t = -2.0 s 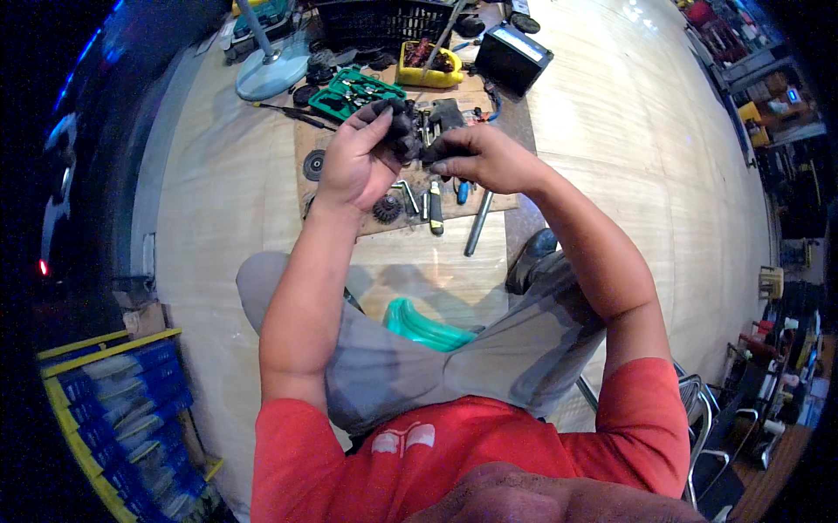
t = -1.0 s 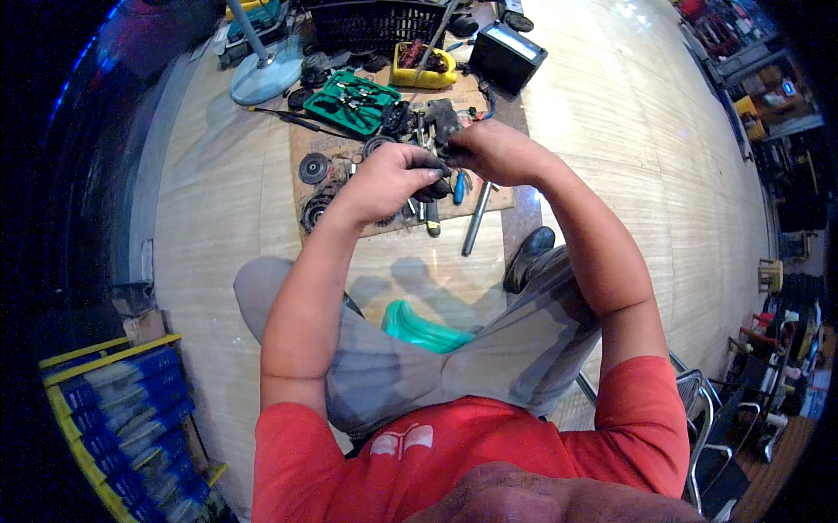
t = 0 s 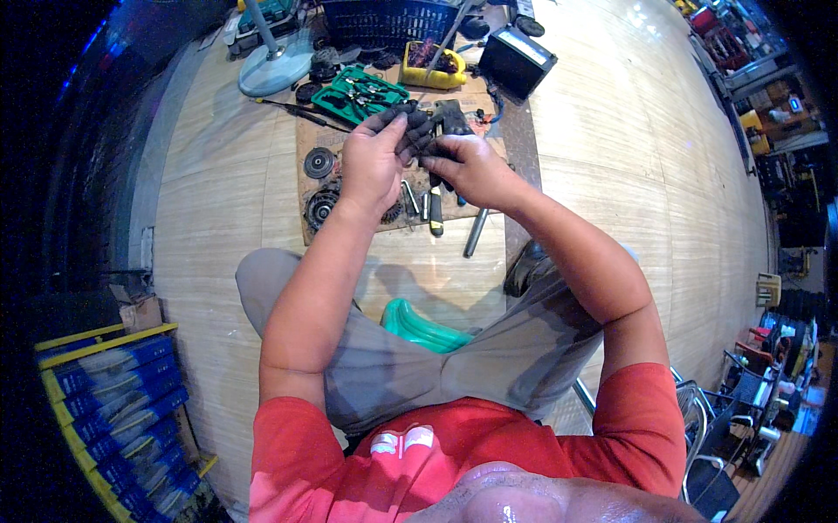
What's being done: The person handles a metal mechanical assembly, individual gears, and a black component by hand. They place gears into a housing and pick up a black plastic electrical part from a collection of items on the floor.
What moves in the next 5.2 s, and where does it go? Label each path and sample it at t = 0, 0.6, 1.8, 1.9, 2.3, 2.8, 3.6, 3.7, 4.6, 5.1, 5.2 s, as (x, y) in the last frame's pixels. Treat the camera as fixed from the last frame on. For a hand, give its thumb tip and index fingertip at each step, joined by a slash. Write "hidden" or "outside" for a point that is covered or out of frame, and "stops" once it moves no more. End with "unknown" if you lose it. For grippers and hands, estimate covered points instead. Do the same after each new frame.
short thin dark wire piece: (419, 153) (414, 152) (458, 156) (457, 155) (441, 135) (417, 151) (422, 142) (424, 143) (417, 143) (430, 149) (442, 149)
left hand: (402, 115)/(409, 108) (388, 112)/(395, 105) (450, 176)/(452, 172) (449, 174)/(450, 171) (431, 141)/(440, 138) (403, 118)/(409, 107) (416, 124)/(420, 110) (417, 125)/(421, 109) (401, 117)/(408, 105) (411, 128)/(423, 116) (428, 146)/(439, 137)
right hand: (425, 164)/(429, 161) (418, 161)/(421, 158) (468, 151)/(469, 143) (465, 147)/(469, 140) (446, 142)/(451, 141) (424, 162)/(431, 157) (425, 155)/(421, 147) (425, 156)/(421, 148) (424, 153)/(426, 148) (441, 171)/(441, 163) (448, 173)/(454, 166)

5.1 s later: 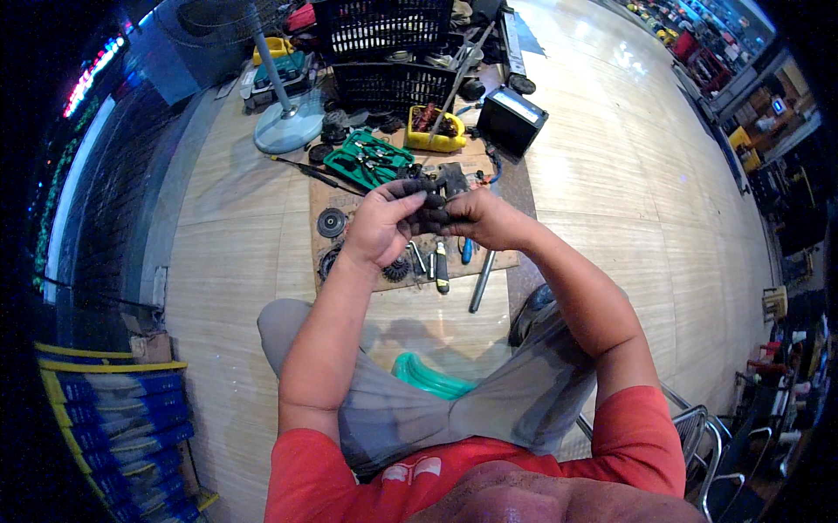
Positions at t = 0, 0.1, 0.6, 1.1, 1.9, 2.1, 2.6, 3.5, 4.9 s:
short thin dark wire piece: (435, 213) (445, 212) (448, 221) (444, 211) (421, 217) (419, 222) (420, 214) (437, 208) (416, 221)
left hand: (418, 195)/(427, 184) (432, 210)/(442, 202) (448, 239)/(447, 236) (439, 218)/(441, 215) (405, 181)/(410, 175) (395, 177)/(399, 172) (378, 171)/(383, 164) (421, 201)/(429, 194) (397, 179)/(404, 171)
right hand: (445, 232)/(445, 224) (451, 233)/(456, 227) (459, 217)/(463, 214) (451, 206)/(461, 204) (426, 226)/(433, 224) (424, 226)/(427, 225) (423, 223)/(422, 220) (442, 223)/(440, 216) (420, 225)/(424, 212)

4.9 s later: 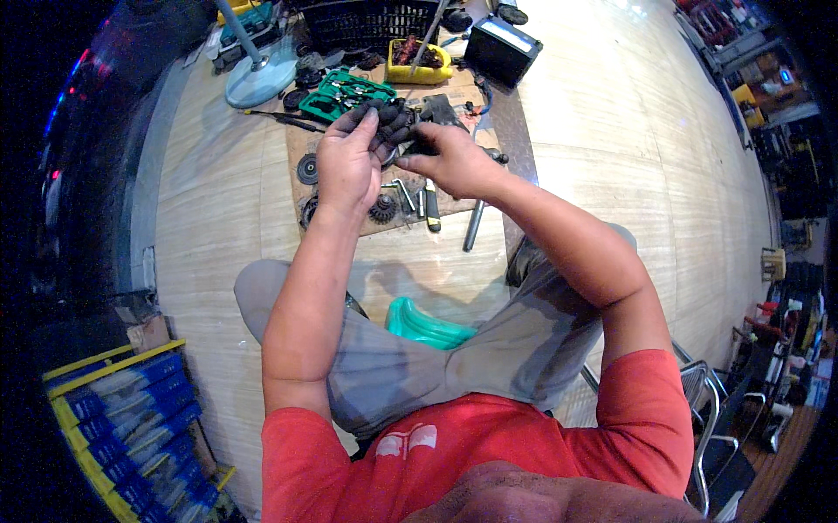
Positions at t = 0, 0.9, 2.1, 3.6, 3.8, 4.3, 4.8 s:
short thin dark wire piece: (395, 157) (397, 144) (428, 152) (395, 156) (395, 157) (408, 161) (424, 156)
left hand: (370, 112)/(378, 102) (389, 120)/(397, 112) (416, 154)/(425, 152) (366, 117)/(375, 109) (367, 116)/(378, 108) (391, 127)/(404, 121) (420, 172)/(425, 168)
right hand: (400, 162)/(405, 146) (405, 153)/(404, 142) (431, 162)/(430, 147) (398, 167)/(396, 154) (398, 167)/(396, 154) (412, 178)/(411, 166) (436, 150)/(435, 146)

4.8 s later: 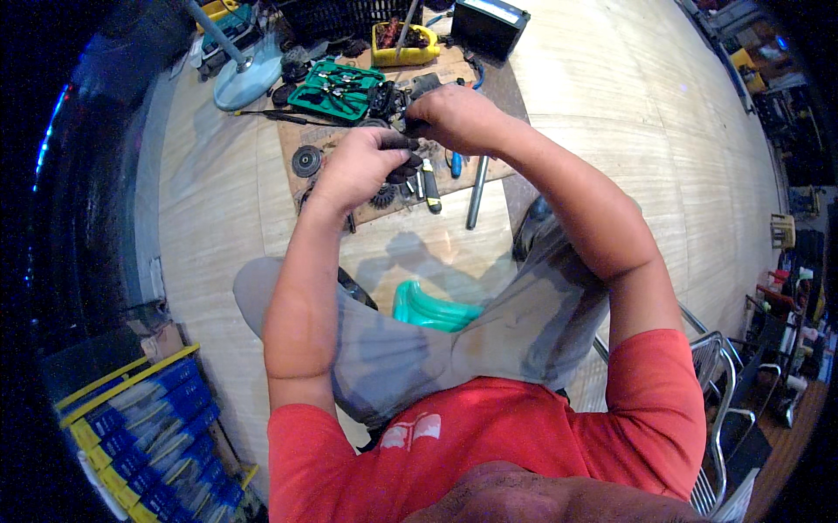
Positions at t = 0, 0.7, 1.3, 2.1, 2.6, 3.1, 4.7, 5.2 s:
short thin dark wire piece: (410, 136) (381, 125) (384, 121) (379, 125) (381, 125) (378, 129) (371, 117) (363, 120)
left hand: (406, 152)/(411, 148) (365, 106)/(371, 102) (374, 105)/(381, 101) (375, 109)/(376, 110) (373, 108)/(375, 108) (368, 105)/(369, 104) (344, 104)/(348, 99) (338, 102)/(341, 99)
right hand: (421, 128)/(420, 124) (385, 139)/(386, 138) (386, 135)/(379, 123) (383, 143)/(387, 136) (387, 139)/(394, 139) (386, 144)/(399, 145) (402, 139)/(401, 135) (389, 134)/(392, 135)

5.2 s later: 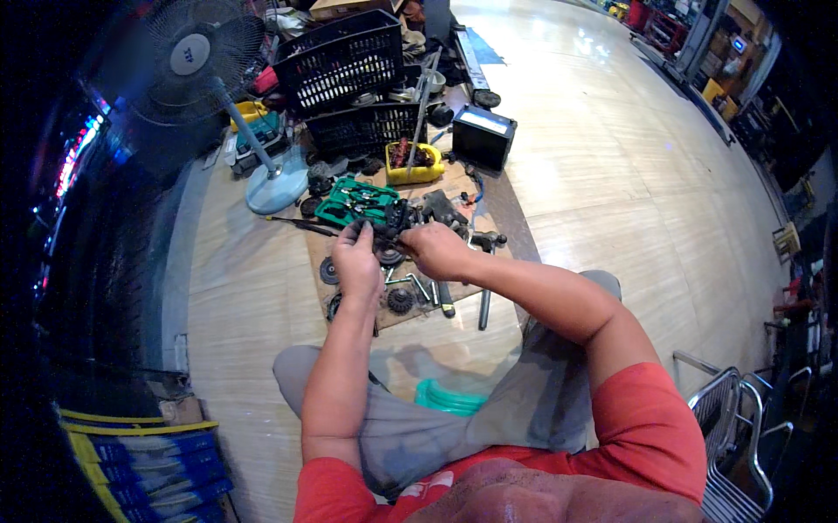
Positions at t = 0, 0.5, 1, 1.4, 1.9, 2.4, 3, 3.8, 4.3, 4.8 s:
short thin dark wire piece: (385, 237) (384, 235) (382, 231) (391, 231) (403, 228) (397, 227) (406, 240) (407, 229) (407, 237) (410, 240)
left hand: (365, 222)/(367, 219) (359, 220)/(360, 214) (360, 217)/(361, 212) (373, 216)/(371, 209) (397, 220)/(399, 214) (387, 216)/(396, 214) (401, 249)/(404, 237) (396, 246)/(394, 236) (398, 245)/(396, 238) (403, 247)/(401, 241)
right hand: (406, 249)/(408, 249) (403, 245)/(404, 247) (398, 242)/(407, 246) (404, 239)/(404, 245) (405, 239)/(415, 255) (404, 238)/(415, 251) (412, 245)/(421, 245) (422, 231)/(425, 221) (416, 239)/(422, 233) (420, 242)/(424, 236)

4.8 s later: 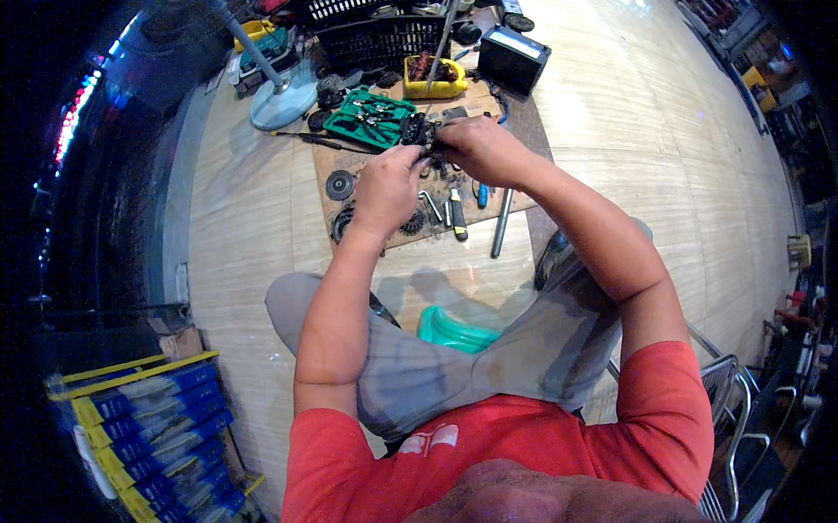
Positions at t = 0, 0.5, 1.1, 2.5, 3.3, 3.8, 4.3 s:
left hand: (422, 160)/(420, 154) (418, 151)/(414, 152) (426, 167)/(420, 163) (424, 152)/(414, 144) (428, 150)/(420, 141) (426, 145)/(438, 143) (430, 149)/(433, 144)
right hand: (441, 156)/(447, 149) (443, 150)/(450, 142) (452, 155)/(454, 149) (439, 137)/(434, 131) (434, 125)/(436, 127) (430, 128)/(434, 124) (433, 130)/(432, 132)

